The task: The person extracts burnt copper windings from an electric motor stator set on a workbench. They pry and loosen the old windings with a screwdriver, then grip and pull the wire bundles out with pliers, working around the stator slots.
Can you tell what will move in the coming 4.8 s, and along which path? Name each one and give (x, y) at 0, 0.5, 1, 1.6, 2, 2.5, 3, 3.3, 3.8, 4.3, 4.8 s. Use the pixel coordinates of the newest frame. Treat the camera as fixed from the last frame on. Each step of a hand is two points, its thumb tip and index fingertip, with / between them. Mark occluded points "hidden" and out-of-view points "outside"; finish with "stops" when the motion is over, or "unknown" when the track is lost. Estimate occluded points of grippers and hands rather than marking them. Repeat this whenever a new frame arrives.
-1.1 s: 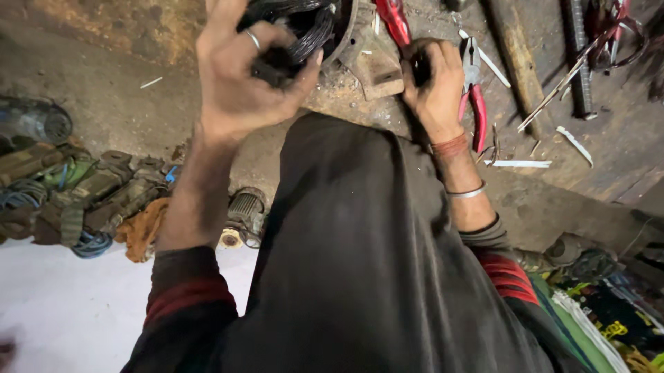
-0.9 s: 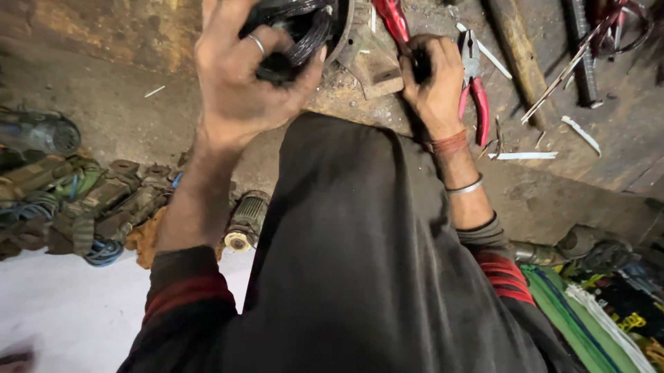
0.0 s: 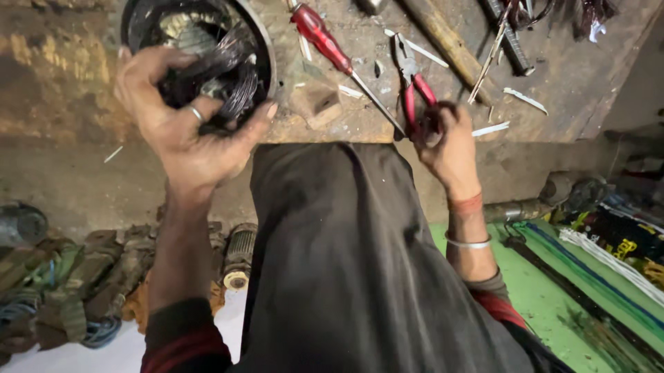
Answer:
electric motor stator with burnt windings: (199, 57) (222, 63) (225, 56) (227, 53) (226, 49) (229, 53) (267, 65) (262, 69) (235, 53) (229, 52) (244, 57)
red-handled pliers: (412, 83) (438, 110) (350, 139) (337, 123) (331, 135) (340, 138) (350, 176) (336, 171) (307, 142) (305, 142) (315, 141)
left hand: (264, 113)/(217, 111) (278, 130)/(217, 90) (286, 132)/(239, 96) (281, 99)/(246, 100) (270, 91)/(244, 99) (279, 102)/(252, 104) (313, 139)/(289, 129) (304, 155)/(281, 139) (306, 146)/(245, 117) (288, 96)/(262, 107) (327, 154)/(267, 118)
right hand: (418, 129)/(428, 107) (437, 164)/(423, 148) (410, 216)/(356, 162) (412, 202)/(346, 152) (384, 216)/(328, 181) (377, 217)/(356, 194) (344, 191)/(349, 183) (330, 175)/(335, 164) (332, 196)/(312, 168) (353, 205)/(299, 176) (357, 206)/(306, 165)

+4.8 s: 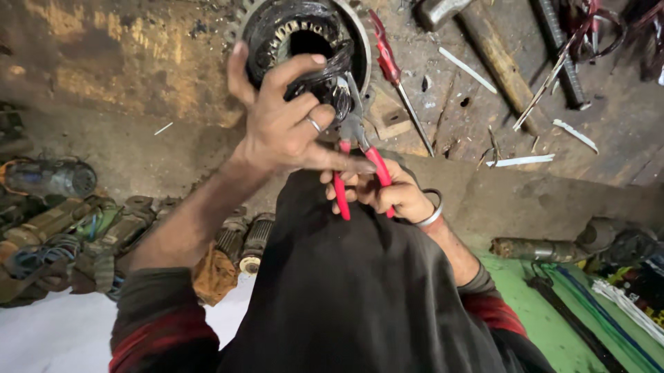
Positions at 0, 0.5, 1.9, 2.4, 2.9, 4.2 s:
electric motor stator with burnt windings: (304, 57) (298, 56) hidden (321, 51) hidden (317, 65)
red-handled pliers: (355, 143) (352, 141) (354, 135) (382, 128) (384, 154) (397, 165)
left hand: (365, 157)/(315, 115) (357, 107)/(323, 93) unknown
right hand: (384, 212)/(342, 165) (384, 204)/(338, 166) (388, 202)/(348, 168) (393, 189)/(360, 164) (370, 195)/(378, 188) (402, 236)/(403, 221)

